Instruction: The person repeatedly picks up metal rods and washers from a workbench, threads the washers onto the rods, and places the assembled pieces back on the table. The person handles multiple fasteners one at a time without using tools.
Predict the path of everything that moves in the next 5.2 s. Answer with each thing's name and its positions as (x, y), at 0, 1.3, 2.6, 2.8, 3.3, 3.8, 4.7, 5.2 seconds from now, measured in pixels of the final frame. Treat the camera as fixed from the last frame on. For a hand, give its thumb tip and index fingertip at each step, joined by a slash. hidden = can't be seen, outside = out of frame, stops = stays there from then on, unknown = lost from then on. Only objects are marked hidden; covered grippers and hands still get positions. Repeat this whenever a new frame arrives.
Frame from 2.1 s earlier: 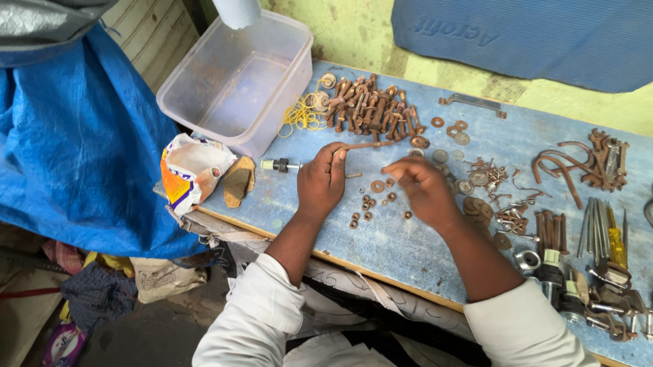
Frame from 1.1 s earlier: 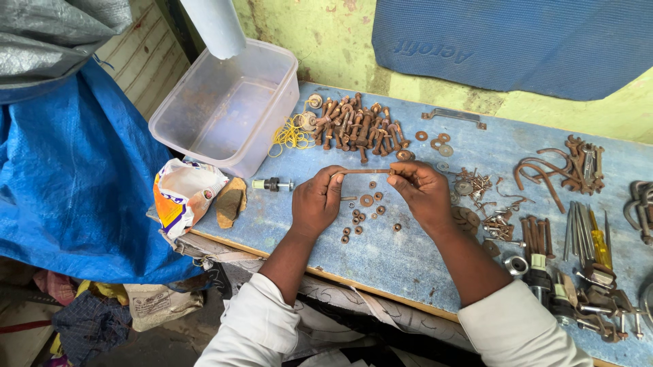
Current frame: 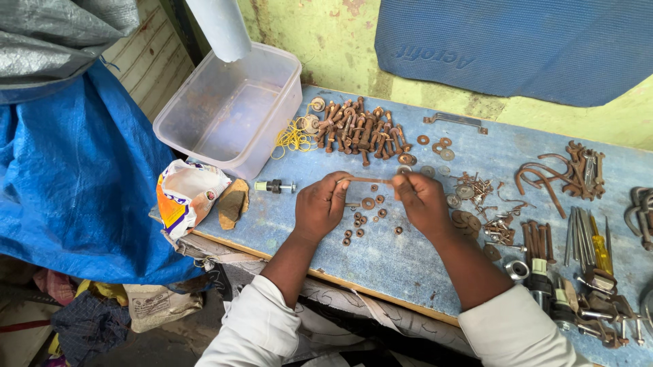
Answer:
rusty hooked threaded rod: (362, 179) (362, 176) (643, 145) hidden hidden hidden hidden hidden
rusty hooked threaded rod: (548, 169) (548, 169) (548, 169) (548, 169) (548, 169) (559, 143) (355, 171) (340, 160)
left hand: (347, 181)/(349, 176) (345, 179)/(347, 175) (356, 178)/(351, 162) (360, 180)/(354, 165) (360, 182)/(354, 168) (362, 183)/(357, 171) (341, 176)/(336, 180) (324, 165)/(323, 171)
right hand: (396, 177)/(390, 186) (396, 182)/(399, 174) (635, 175)/(638, 168) outside (561, 171)/(572, 159) (573, 155)/(583, 157) (372, 178)/(378, 162) (376, 216)/(362, 212)

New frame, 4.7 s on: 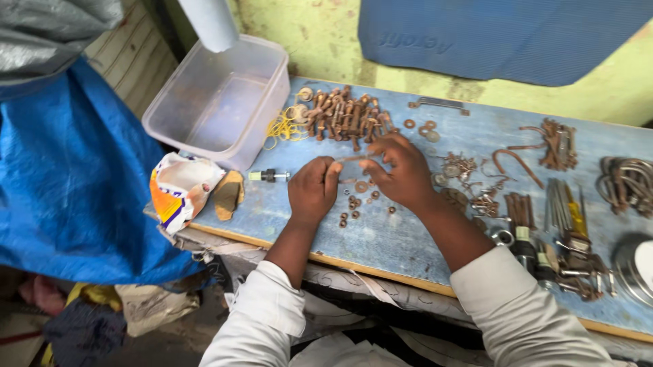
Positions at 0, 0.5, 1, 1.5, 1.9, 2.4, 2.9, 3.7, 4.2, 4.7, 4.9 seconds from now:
rusty hooked threaded rod: (350, 158) (334, 148) (338, 153) (342, 162) (349, 170) stops
small rusty nut: hidden hidden hidden (393, 158) (386, 165) (383, 167) stops
left hand: (336, 164)/(330, 168) (319, 153)/(318, 160) (320, 157)/(317, 162) (326, 165)/(323, 172) (332, 170)/(328, 173) (341, 169)/(333, 171) (338, 169)/(332, 172) (336, 168)/(336, 166) stops
right hand: (366, 165)/(372, 148) (371, 202)/(357, 198) (366, 206)/(357, 204) (392, 162)/(393, 167) (401, 160)/(390, 152) (389, 167)/(382, 164) (382, 173)/(381, 163) (380, 175)/(380, 164) stops

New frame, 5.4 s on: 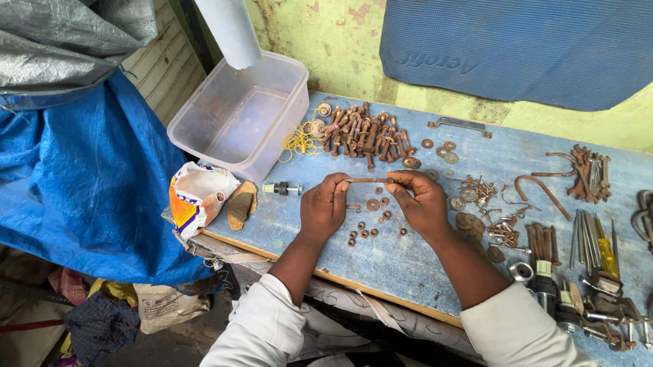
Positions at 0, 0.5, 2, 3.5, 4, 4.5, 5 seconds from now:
right hand: (389, 188)/(389, 177) (388, 186)/(389, 179) (394, 190)/(393, 184) (389, 196)/(394, 182) (387, 195)/(393, 180) (390, 189)/(395, 194) (385, 194)/(393, 180)

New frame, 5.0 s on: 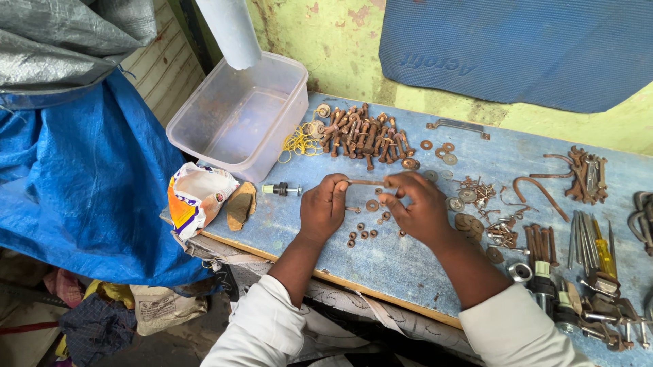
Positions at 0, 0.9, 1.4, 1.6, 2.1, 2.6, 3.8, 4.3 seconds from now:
rusty J-shaped threaded rod: (562, 175) (562, 175) (562, 175) (562, 175) (562, 175) (562, 175) (562, 175) (554, 155)
left hand: (346, 181)/(346, 181) (352, 185)/(350, 184) (352, 185)/(351, 185) (352, 185)/(351, 185) (351, 184)/(350, 185) (355, 187)/(353, 183) (363, 190)/(358, 181) (367, 194)/(361, 184)
right hand: (383, 194)/(392, 180) (392, 193)/(396, 182) (387, 193)/(397, 195) (387, 199)/(401, 184) (389, 198)/(399, 184) (390, 191)/(390, 183) (567, 190)/(562, 177) (547, 162)/(548, 159)

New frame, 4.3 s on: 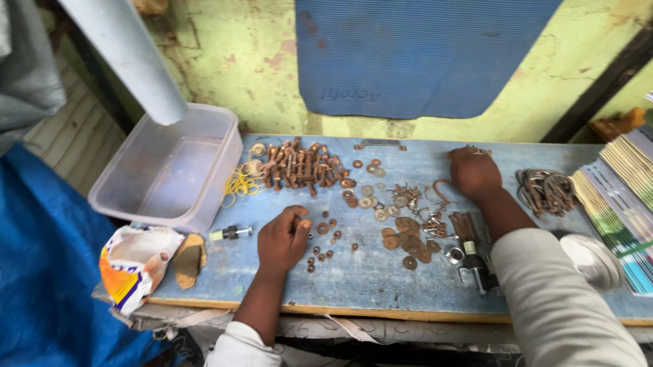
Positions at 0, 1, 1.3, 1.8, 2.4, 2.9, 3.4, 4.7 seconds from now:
rusty J-shaped threaded rod: (452, 156) (279, 195) (283, 195) (286, 201) (304, 207) (306, 209) (307, 210) (311, 212)
small rusty nut: (316, 250) (316, 250) (316, 250) (323, 227) (331, 202) (330, 206) (329, 206) (335, 209)
left hand: (310, 220)/(303, 212) (272, 206)/(271, 198) (275, 204)/(273, 196) (280, 207)/(280, 200) (296, 212)/(296, 206) (299, 214)/(299, 208) (299, 214)/(299, 208) (303, 217)/(302, 212)
right hand: (452, 162)/(453, 160) (333, 216)/(326, 210) (328, 240)/(317, 238) (329, 238)/(317, 239) (334, 209)/(331, 199) (333, 210)/(328, 201) (332, 210)/(327, 204) (339, 200)/(339, 221)

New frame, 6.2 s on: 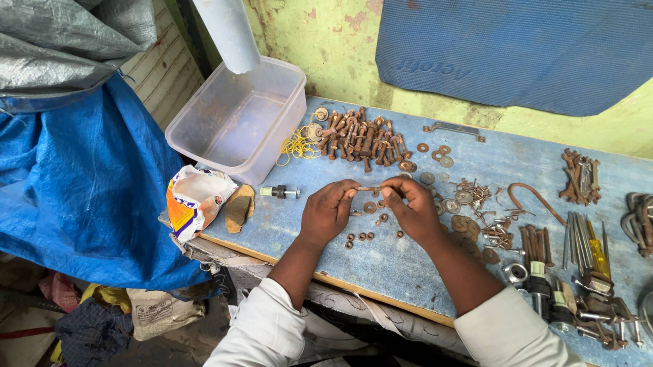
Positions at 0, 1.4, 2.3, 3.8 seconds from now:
right hand: (383, 193)/(381, 190) (388, 190)/(391, 199) (391, 190)/(395, 199) (387, 195)/(390, 194)

